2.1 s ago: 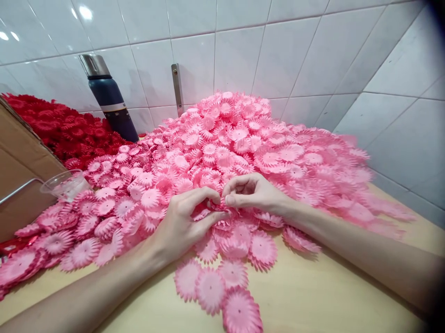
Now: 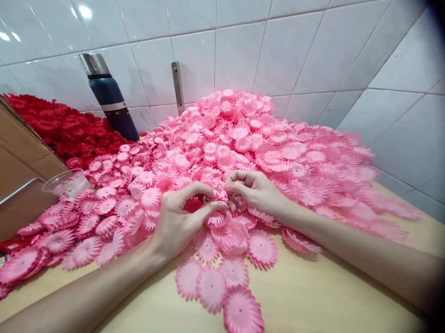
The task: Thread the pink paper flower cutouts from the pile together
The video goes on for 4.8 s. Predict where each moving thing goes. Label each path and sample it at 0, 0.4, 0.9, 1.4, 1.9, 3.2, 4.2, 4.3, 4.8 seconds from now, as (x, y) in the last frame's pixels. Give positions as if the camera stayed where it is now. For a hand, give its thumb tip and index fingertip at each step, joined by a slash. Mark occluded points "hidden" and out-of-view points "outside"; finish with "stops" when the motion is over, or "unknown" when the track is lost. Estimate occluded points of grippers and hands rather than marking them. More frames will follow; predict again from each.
left hand: (226, 206)/(219, 202) (226, 210)/(222, 202) (226, 204)/(213, 207) (220, 198)/(207, 205) (207, 184)/(193, 188) (221, 204)/(218, 181) (218, 196)/(219, 183) stops
right hand: (220, 187)/(227, 192) (217, 200)/(224, 203) (217, 199)/(235, 202) (220, 198)/(241, 198) (223, 181)/(229, 197) (226, 196)/(224, 188) (226, 201)/(231, 191) stops

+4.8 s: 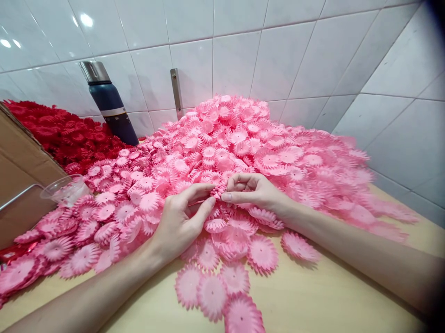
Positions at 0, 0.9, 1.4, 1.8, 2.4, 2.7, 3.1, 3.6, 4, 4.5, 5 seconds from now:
small pink flower cutouts: (218, 191) (218, 196) (218, 196) (218, 196) (218, 194) (219, 195) (220, 200) (222, 203) stops
left hand: (218, 202)/(220, 188) (214, 199)/(215, 197) (211, 198)/(216, 194) (219, 201)/(217, 198) (221, 205)/(218, 192) (223, 208)/(218, 193) (227, 217)/(223, 191) (228, 217)/(216, 209) (228, 214)/(213, 207) (228, 222)/(220, 207) (228, 223)/(227, 200)
right hand: (224, 206)/(229, 193) (225, 212)/(231, 198) (225, 209)/(233, 197) (225, 209)/(231, 198) (225, 199)/(229, 192) (226, 196)/(229, 191) (225, 200)/(229, 195) (227, 202)/(233, 195) (230, 199)/(227, 196) (229, 199)/(222, 202) (220, 211)/(223, 209)

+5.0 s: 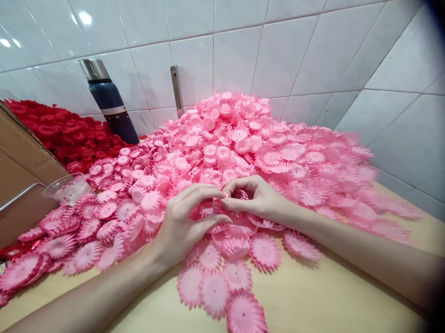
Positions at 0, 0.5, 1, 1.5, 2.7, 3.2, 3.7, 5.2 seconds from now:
small pink flower cutouts: (222, 203) (219, 198) (229, 193) (225, 194) (217, 195) (230, 190) (231, 192) (209, 189)
deep pink flower cutout stack: hidden hidden hidden hidden hidden hidden (255, 220) outside
left hand: (230, 220)/(229, 197) (227, 208)/(219, 198) (213, 188)/(209, 189) (223, 201)/(219, 197) (205, 191)/(205, 208) (204, 184)/(209, 192) (242, 229)/(266, 228) (216, 198)/(214, 182)
right hand: (221, 209)/(224, 206) (220, 202)/(234, 202) (229, 192)/(245, 192) (222, 201)/(231, 199) (223, 199)/(241, 196) (228, 185)/(236, 194) (228, 187)/(237, 193) (216, 195)/(207, 193)

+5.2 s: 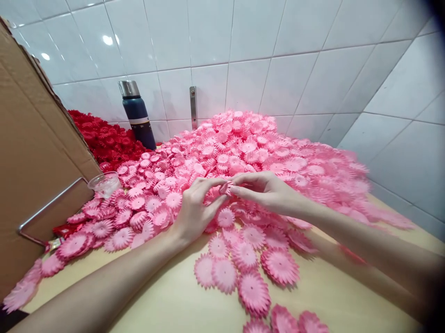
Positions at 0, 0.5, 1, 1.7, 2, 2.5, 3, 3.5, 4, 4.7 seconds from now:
small pink flower cutouts: (226, 189) (220, 185) (224, 184) (231, 191) (234, 193) (239, 195) (234, 194) (233, 194) (235, 195) (231, 190)
left hand: (231, 197)/(230, 183) (229, 191)/(224, 189) (229, 190)/(230, 191) (232, 193)/(233, 198) (235, 194)/(237, 200) (239, 198)/(241, 201) (234, 192)/(235, 198) (238, 199)/(237, 199) (237, 199)/(239, 202) (222, 193)/(222, 200)
right hand: (232, 193)/(224, 192) (223, 190)/(225, 194) (228, 185)/(233, 193) (234, 199)/(237, 198) (240, 200)/(244, 201) (244, 202)/(242, 194) (244, 196)/(240, 196) (239, 195)/(237, 194) (238, 206)/(236, 195) (254, 169)/(258, 166)

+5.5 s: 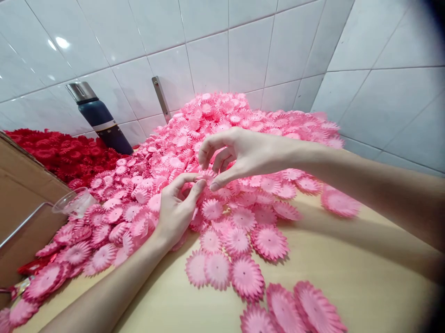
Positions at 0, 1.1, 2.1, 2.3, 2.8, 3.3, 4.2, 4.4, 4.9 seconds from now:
small pink flower cutouts: (207, 177) (205, 178) (207, 178) (207, 178) (209, 177) (208, 174) (210, 180) (210, 181) (213, 185)
left hand: (207, 181)/(207, 182) (209, 183)/(208, 186) (209, 182)/(211, 187) (210, 184)/(211, 189) (209, 184)/(213, 186) (207, 184)/(213, 186) (208, 186)/(213, 190) (208, 187)/(213, 192) (215, 189)/(215, 193)
right hand: (214, 190)/(204, 170) (211, 185)/(207, 175) (214, 188)/(207, 180) (214, 190)/(207, 179) (218, 182)/(213, 179) (223, 177)/(218, 177) (214, 185)/(213, 180) (216, 190)/(212, 183) (219, 188)/(213, 185)

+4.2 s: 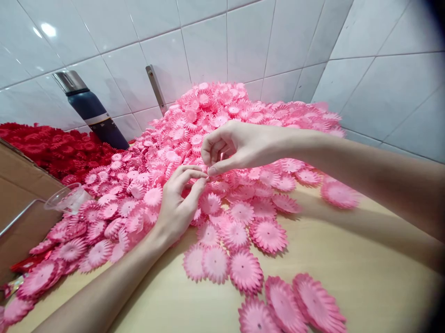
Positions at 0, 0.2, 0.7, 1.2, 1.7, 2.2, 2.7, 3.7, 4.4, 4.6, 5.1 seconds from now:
small pink flower cutouts: (207, 172) (207, 174) (210, 178) (214, 181) (219, 145) (204, 164) hidden hidden hidden hidden hidden
round pink flower cutout stack: (268, 235) (268, 235) (268, 235) (268, 235) (268, 235) (268, 235) (268, 235) (285, 198) (288, 200) (273, 213) (302, 206)
left hand: (206, 179)/(210, 183) (205, 180)/(210, 185) (212, 181)/(212, 186) (212, 183)/(214, 189) (194, 175)/(196, 183) (202, 177)/(199, 163) (211, 186)/(208, 168) (249, 244)/(250, 195) (191, 178)/(196, 166) (205, 187)/(216, 177) (233, 212)/(246, 189)
right hand: (211, 177)/(210, 172) (213, 182)/(209, 175) (216, 181)/(210, 177) (224, 181)/(215, 180) (230, 150)/(231, 143) (212, 164)/(227, 161) (283, 217)/(306, 220) (264, 195)/(258, 188) (276, 193)/(267, 194) (275, 211)/(255, 217) (284, 170)/(283, 172)

